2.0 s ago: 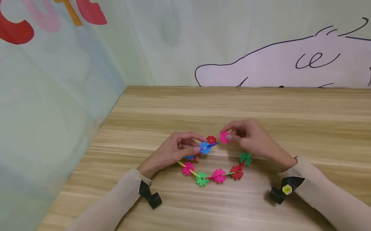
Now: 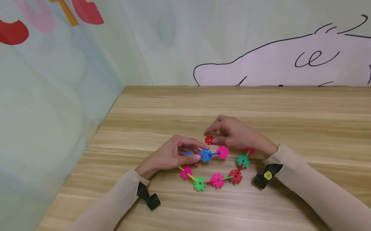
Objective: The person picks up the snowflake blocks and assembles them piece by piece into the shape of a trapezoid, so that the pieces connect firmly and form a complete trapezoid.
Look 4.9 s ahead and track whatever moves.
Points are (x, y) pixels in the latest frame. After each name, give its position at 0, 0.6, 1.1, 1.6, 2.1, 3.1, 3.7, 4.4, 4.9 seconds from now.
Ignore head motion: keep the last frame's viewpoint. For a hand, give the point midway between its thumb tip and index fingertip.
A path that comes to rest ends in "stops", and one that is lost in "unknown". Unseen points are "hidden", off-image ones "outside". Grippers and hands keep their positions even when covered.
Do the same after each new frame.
multicolored snowflake block chain: (217, 180) (218, 180) (217, 179) (217, 178) (217, 178) (219, 177) (219, 180) (223, 181) (230, 183)
pink snowflake block: (223, 152) (223, 151) (220, 146) (220, 144) (219, 146) (219, 142) (220, 145) (228, 148) (233, 147)
red snowflake block: (209, 140) (216, 141) (229, 136) (228, 140) (227, 141) (226, 136) (229, 142) (237, 144) (240, 143)
left hand: (197, 154) (197, 153) (196, 149) (196, 148) (196, 150) (209, 140) (211, 144) (219, 145) (226, 144)
right hand: (202, 138) (209, 139) (219, 137) (220, 142) (220, 141) (220, 135) (243, 144) (237, 137) (237, 136)

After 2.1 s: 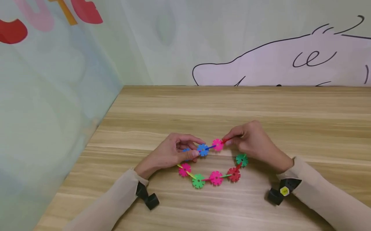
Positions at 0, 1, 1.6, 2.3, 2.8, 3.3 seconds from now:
multicolored snowflake block chain: (216, 177) (218, 176) (217, 179) (222, 180) (228, 182) (242, 186)
pink snowflake block: (218, 145) (218, 141) (219, 145) (227, 147) (231, 146) (238, 148)
red snowflake block: (226, 141) (225, 135) (227, 141) (235, 143) (238, 142) (244, 142)
left hand: (195, 149) (208, 140) (210, 143) (218, 145) (224, 143) (218, 143)
right hand: (219, 140) (219, 134) (241, 143) (236, 137) (236, 136) (240, 133)

